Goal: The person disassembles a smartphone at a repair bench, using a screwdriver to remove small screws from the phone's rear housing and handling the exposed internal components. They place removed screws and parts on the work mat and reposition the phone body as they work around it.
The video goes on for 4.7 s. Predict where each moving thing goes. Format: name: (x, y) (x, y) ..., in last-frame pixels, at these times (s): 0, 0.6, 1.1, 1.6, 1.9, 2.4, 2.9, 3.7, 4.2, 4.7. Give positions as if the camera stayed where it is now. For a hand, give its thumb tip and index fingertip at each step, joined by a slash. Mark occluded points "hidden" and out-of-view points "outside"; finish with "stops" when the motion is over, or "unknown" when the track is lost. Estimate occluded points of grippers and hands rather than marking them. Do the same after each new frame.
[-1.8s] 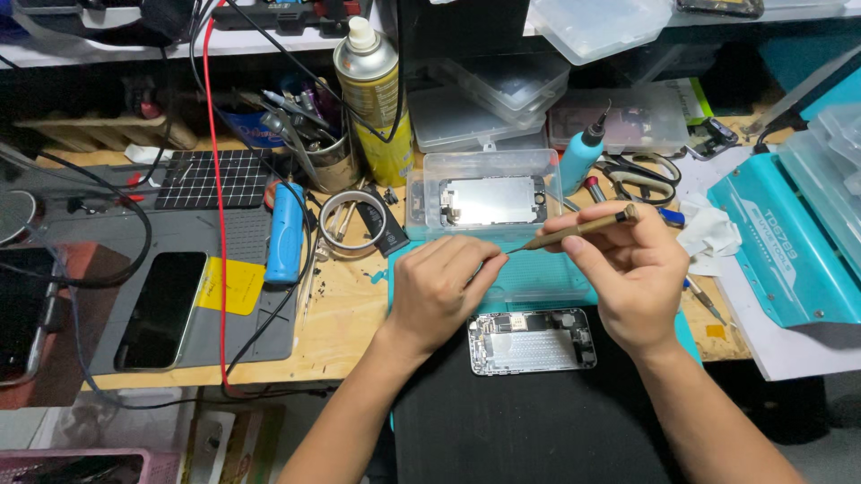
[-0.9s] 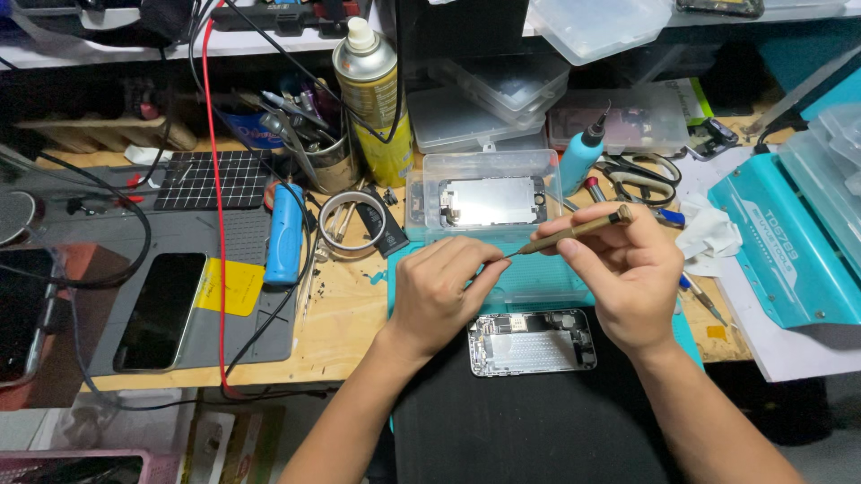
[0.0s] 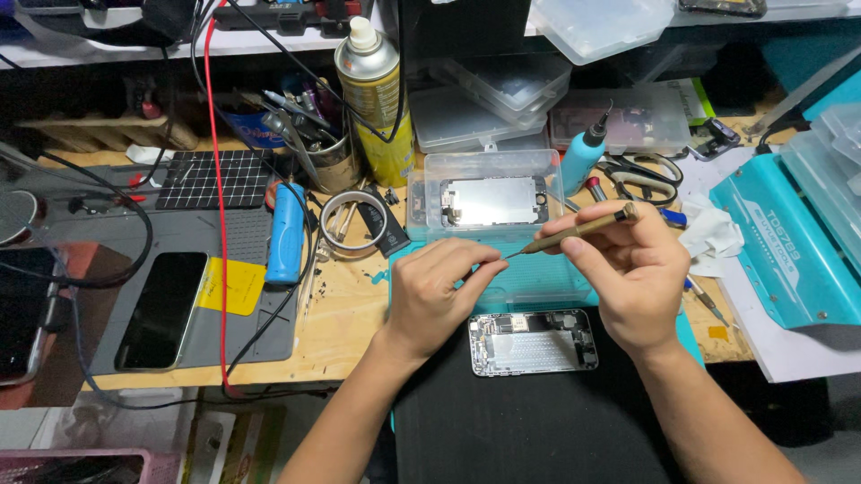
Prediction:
bronze precision screwdriver: (574, 231) (576, 231) (570, 233) (570, 232) (556, 221) (566, 234) (566, 242) (574, 234) stops
right hand: (572, 241)/(584, 216) (573, 241)/(588, 216) (568, 243)/(580, 216) (568, 242)/(580, 217) (549, 228)/(559, 205) (553, 242)/(576, 217) (548, 248)/(574, 225) (565, 236)/(592, 216) stops

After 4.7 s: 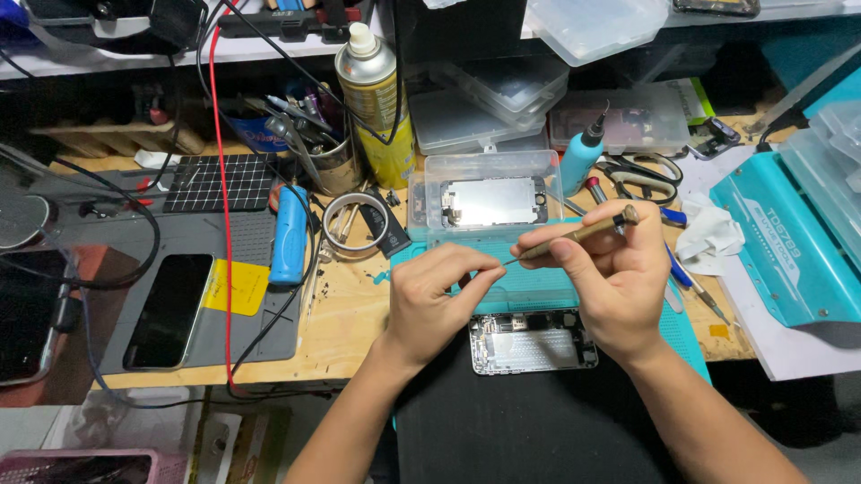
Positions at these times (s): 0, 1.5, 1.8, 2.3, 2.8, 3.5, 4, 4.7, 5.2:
bronze precision screwdriver: (573, 237) (594, 259) (593, 258) (591, 257) (594, 249) (564, 229) (579, 234) (575, 245) (574, 248)
left hand: (498, 270)/(493, 265) (501, 280)/(501, 272) (501, 281)/(502, 273) (500, 281)/(500, 273) (494, 276)/(491, 270) (491, 253)/(486, 247) (490, 255)/(480, 249) (497, 261)/(488, 257) (498, 264)/(488, 260)
right hand: (562, 238)/(588, 218) (584, 265)/(591, 243) (581, 267)/(591, 242) (580, 265)/(591, 242) (581, 258)/(586, 235) (553, 230)/(555, 223) (561, 250)/(577, 219) (552, 258)/(558, 234) (549, 261)/(555, 238)

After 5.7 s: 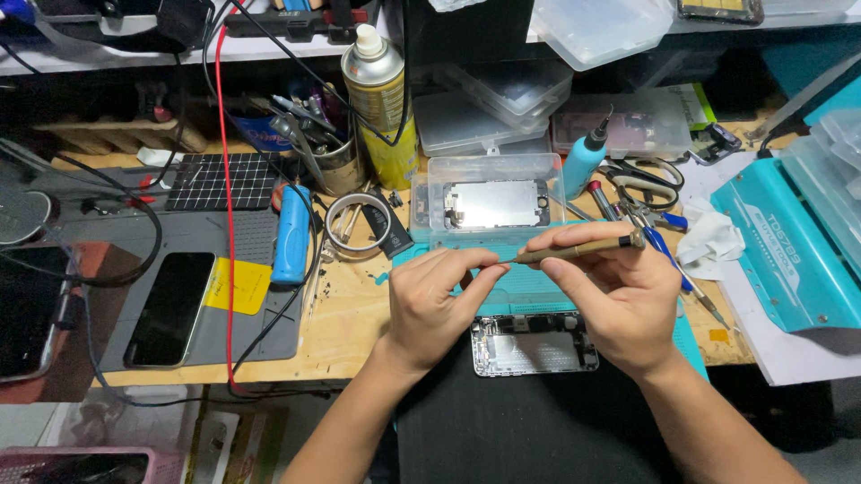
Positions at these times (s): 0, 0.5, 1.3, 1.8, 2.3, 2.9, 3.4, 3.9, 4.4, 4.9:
bronze precision screwdriver: (576, 250) (577, 251) (574, 272) (525, 342) (520, 341) (519, 353) (512, 354) (490, 360) (479, 356) (478, 356)
left hand: (502, 267)/(493, 263) (502, 266)/(493, 262) (444, 268)/(444, 237) (466, 380)/(462, 362) (470, 379)/(462, 364) (474, 379)/(475, 354) (478, 382)/(472, 337) (474, 381)/(474, 336) (477, 378)/(472, 348) (477, 376)/(471, 346)
right hand: (552, 263)/(558, 241) (550, 264)/(555, 240) (553, 288)/(562, 251) (518, 357)/(532, 302) (515, 356)/(532, 302) (515, 369)/(525, 316) (508, 368)/(512, 319) (491, 371)/(475, 333) stops

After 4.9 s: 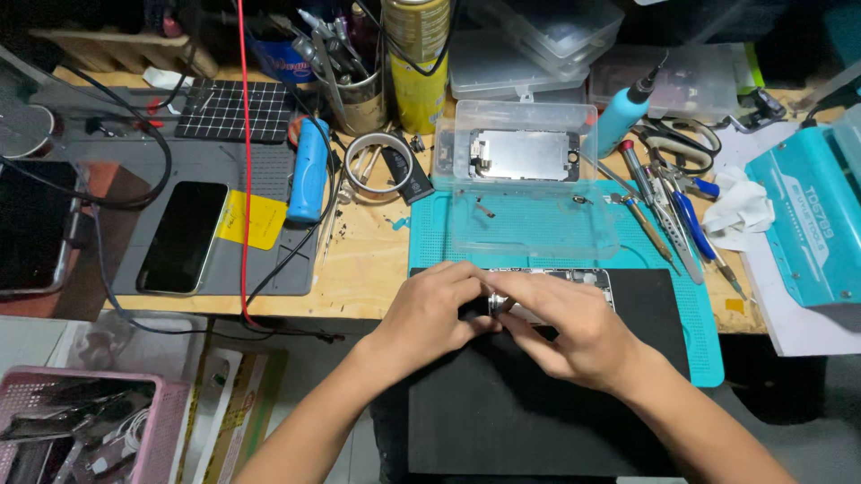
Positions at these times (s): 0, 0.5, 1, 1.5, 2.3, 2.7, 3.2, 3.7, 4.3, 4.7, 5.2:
bronze precision screwdriver: (498, 304) (491, 302) (486, 300) (488, 305) (489, 306) (486, 304) (589, 245) (579, 182) (563, 178) (568, 177) (594, 190)
left hand: (491, 326)/(487, 297) (491, 321)/(484, 296) (491, 319)/(476, 300) (486, 319)/(483, 296) (481, 318)/(488, 294) (485, 318)/(482, 294) (499, 322)/(492, 292) (481, 194)/(485, 181) (474, 202)/(486, 177) (477, 199)/(488, 177) (533, 214)/(526, 196)
right hand: (510, 321)/(497, 280) (502, 322)/(483, 280) (501, 318)/(475, 271) (506, 320)/(477, 279) (507, 321)/(474, 282) (506, 321)/(475, 283) (575, 255)/(575, 229) (566, 192)/(566, 178) (550, 185)/(549, 170) (554, 186)/(554, 171) (586, 202)/(583, 179)

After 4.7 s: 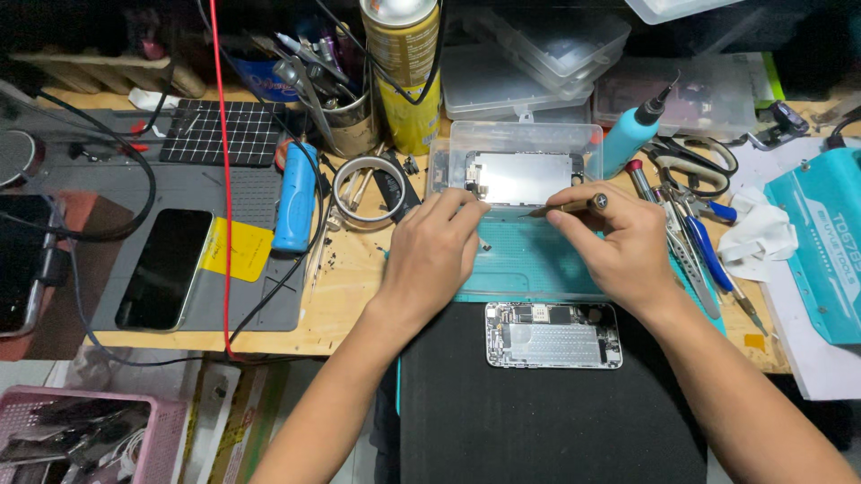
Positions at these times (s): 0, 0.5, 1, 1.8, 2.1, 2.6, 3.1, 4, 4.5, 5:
bronze precision screwdriver: (570, 206) (599, 225) (609, 226) (607, 232) (614, 228) (621, 226) (621, 236) (616, 241) (614, 242) (567, 333)
left hand: (473, 229)/(484, 207) (533, 249)/(525, 228) (532, 248)/(527, 229) (529, 250)/(524, 240) (526, 247)/(520, 239) (527, 242)/(511, 238) (530, 245)/(521, 239) (533, 248)/(524, 241) (535, 264)/(524, 232) (490, 361)/(486, 338)
right hand: (556, 215)/(555, 198) (590, 238)/(587, 213) (595, 241)/(593, 217) (597, 245)/(591, 223) (603, 240)/(600, 222) (595, 241)/(618, 207) (592, 251)/(669, 179) (581, 257)/(654, 188) (582, 257)/(653, 186) (557, 348)/(580, 287)

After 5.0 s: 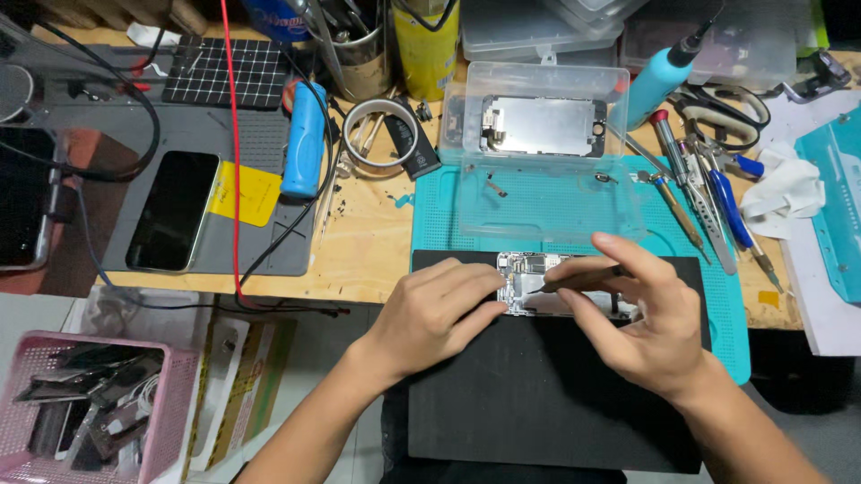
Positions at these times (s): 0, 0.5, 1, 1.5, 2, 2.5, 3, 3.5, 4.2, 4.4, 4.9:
bronze precision screwdriver: (581, 280) (549, 292) (533, 293) (529, 294) (529, 294) (529, 294) (529, 295) (530, 295) (528, 295) (525, 292) (526, 286)
left hand: (500, 309)/(497, 284) (500, 323)/(497, 294) (496, 321)/(490, 308) (492, 325)/(489, 312) (486, 325)/(491, 313) (488, 322)/(489, 311) (495, 322)/(490, 307) (497, 321)/(490, 308) (497, 321)/(489, 307) (493, 317)/(495, 299) (494, 316)/(496, 291)
right hand: (569, 297)/(599, 231) (542, 307)/(555, 253) (530, 308)/(522, 255) (534, 309)/(516, 257) (531, 309)/(517, 254) (528, 309)/(514, 256) (528, 309)/(519, 256) (529, 309)/(521, 255) (525, 309)/(517, 257) (529, 311)/(522, 261) (520, 294)/(519, 254)

